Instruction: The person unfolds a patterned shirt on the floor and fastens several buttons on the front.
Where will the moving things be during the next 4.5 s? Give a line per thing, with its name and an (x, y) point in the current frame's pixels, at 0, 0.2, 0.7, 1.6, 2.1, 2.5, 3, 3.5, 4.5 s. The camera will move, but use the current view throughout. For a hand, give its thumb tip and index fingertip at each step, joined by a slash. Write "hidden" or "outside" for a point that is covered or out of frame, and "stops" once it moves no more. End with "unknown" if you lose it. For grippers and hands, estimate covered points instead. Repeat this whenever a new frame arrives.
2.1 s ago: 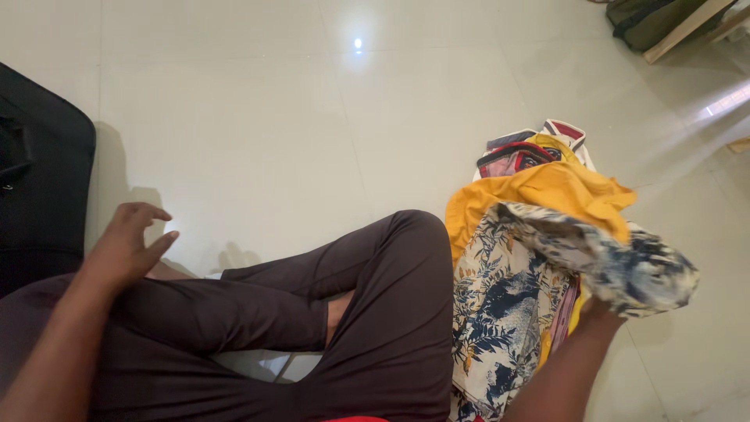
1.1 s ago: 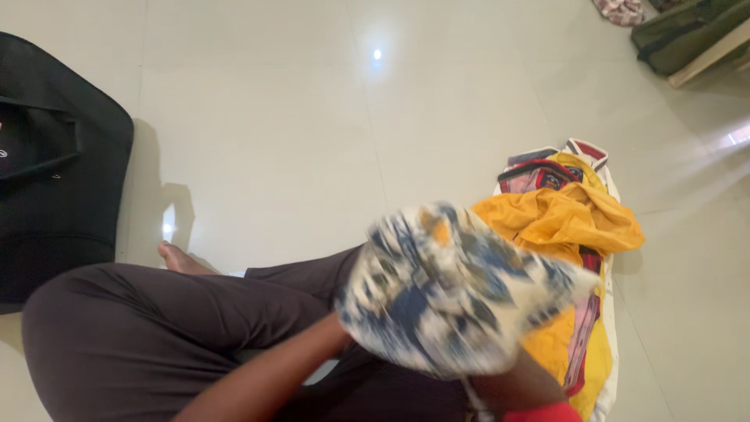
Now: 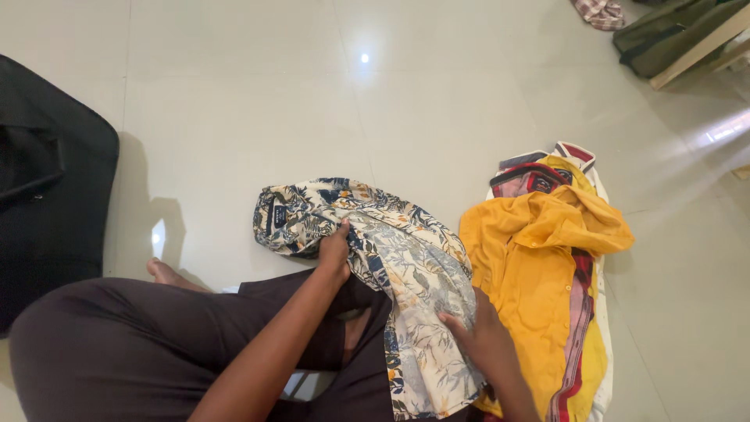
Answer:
cream and navy leaf-patterned shirt: (393, 252) (397, 254) (372, 252) (314, 278) (305, 288) (301, 288) (303, 262) (301, 175) (267, 164)
left hand: (345, 221)/(354, 222) (342, 219)/(352, 221) (325, 216)/(335, 213) (263, 218)/(240, 229) (251, 214)/(218, 217) (252, 214)/(226, 212) (229, 178)/(231, 173) (282, 179)/(264, 148) (207, 182)/(204, 186)
right hand: (441, 316)/(474, 289) (452, 309)/(472, 291) (388, 309)/(413, 271) (338, 359)/(339, 312) (338, 223)/(353, 226) (306, 232)/(320, 202) (347, 212)/(340, 191) (333, 213)/(347, 187) (327, 190)/(339, 177)

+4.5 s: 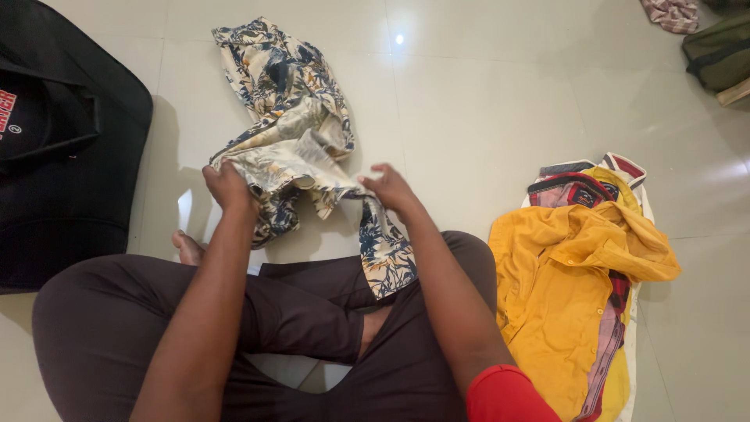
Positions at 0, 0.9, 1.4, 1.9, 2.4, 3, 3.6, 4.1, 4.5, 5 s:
cream and navy leaf-patterned shirt: (295, 147) (265, 122) (260, 130) (298, 147) (283, 142) (275, 147) (278, 144) (281, 142) (297, 145) (314, 144)
left hand: (231, 159)/(226, 162) (199, 161)/(193, 152) (196, 148)/(212, 130) (306, 221)/(300, 195) (217, 190)/(203, 186) (258, 175)/(258, 174) (247, 171)/(233, 163) (229, 161)/(229, 164) (231, 157)/(236, 167) (229, 165)/(231, 164)
right hand: (358, 182)/(371, 168) (412, 157)/(412, 150) (306, 254)/(282, 243) (357, 173)/(349, 172) (358, 188)/(371, 169) (334, 190)/(331, 198) (435, 151)/(448, 139) (368, 171)/(381, 147) (408, 142)/(422, 126) (371, 189)/(391, 138)

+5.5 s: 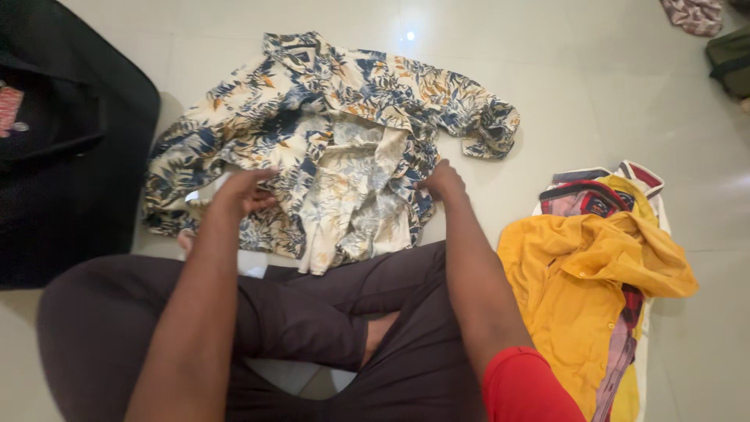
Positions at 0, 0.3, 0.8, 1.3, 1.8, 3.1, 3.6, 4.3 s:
left hand: (271, 173)/(265, 176) (259, 170)/(248, 169) (241, 190)/(223, 184) (245, 183)/(228, 162) (320, 197)/(302, 161) (205, 203)/(201, 197) (208, 196)/(194, 186) (274, 180)/(273, 167)
right hand: (414, 186)/(439, 174) (430, 175)/(431, 179) (418, 168)/(442, 134) (402, 173)/(420, 149) (390, 199)/(414, 167) (445, 175)/(451, 174) (454, 179)/(468, 165) (427, 159)/(426, 160)

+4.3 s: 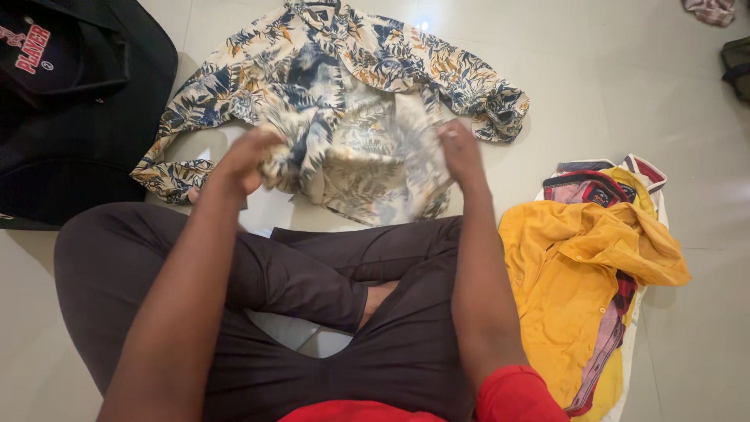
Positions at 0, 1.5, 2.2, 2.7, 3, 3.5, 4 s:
cream and navy leaf-patterned shirt: (340, 105) (334, 83) (333, 110) (334, 96) (337, 111) (337, 115) (323, 116)
left hand: (280, 143)/(280, 131) (335, 32)/(328, 12) (271, 144)/(240, 142) (258, 139)/(260, 133) (257, 176)/(227, 156) (310, 207)/(296, 190) (313, 190)/(311, 198)
right hand: (437, 135)/(435, 136) (370, 155)/(369, 156) (400, 183)/(410, 179) (457, 148)/(458, 142) (448, 152)/(458, 144) (363, 217)/(362, 206) (338, 209)/(344, 206)

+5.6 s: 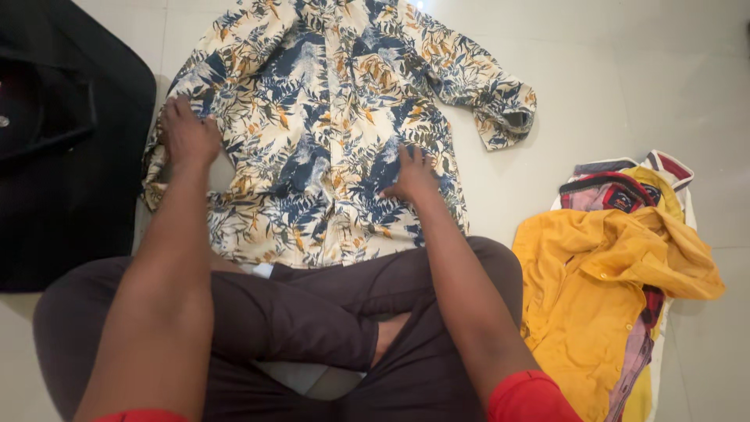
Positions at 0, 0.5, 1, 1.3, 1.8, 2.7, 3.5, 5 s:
left hand: (212, 117)/(184, 97) (182, 73)/(166, 66) (240, 76)/(208, 55) (237, 79)/(207, 56) (258, 179)/(226, 178) (326, 207)/(318, 195) (314, 197)/(316, 190) (320, 195)/(306, 184)
right hand: (381, 194)/(402, 142) (380, 200)/(400, 138) (380, 186)/(397, 126) (382, 184)/(399, 127) (446, 179)/(468, 167) (337, 208)/(346, 185) (361, 219)/(361, 195) (345, 210)/(345, 194)

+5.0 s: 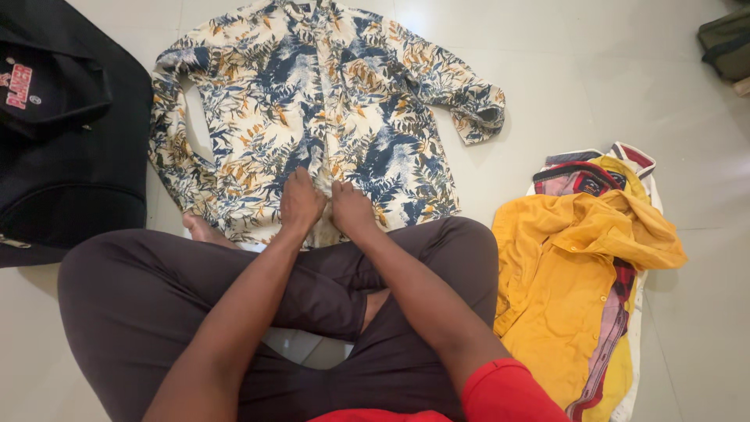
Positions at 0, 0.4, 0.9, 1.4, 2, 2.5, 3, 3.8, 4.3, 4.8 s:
left hand: (317, 190)/(304, 180) (306, 180)/(297, 173) (312, 173)/(308, 165) (341, 190)/(339, 178) (289, 206)/(256, 152) (253, 185)/(220, 177) (251, 196)/(235, 198) (318, 231)/(293, 178) (315, 229)/(293, 176) (347, 225)/(336, 224)
right hand: (340, 205)/(341, 190) (349, 195)/(352, 183) (356, 194)/(364, 186) (360, 176)/(364, 174) (386, 187)/(410, 139) (429, 175)/(439, 172) (443, 180)/(438, 173) (328, 217)/(345, 189) (375, 193)/(384, 183) (362, 201)/(370, 199)

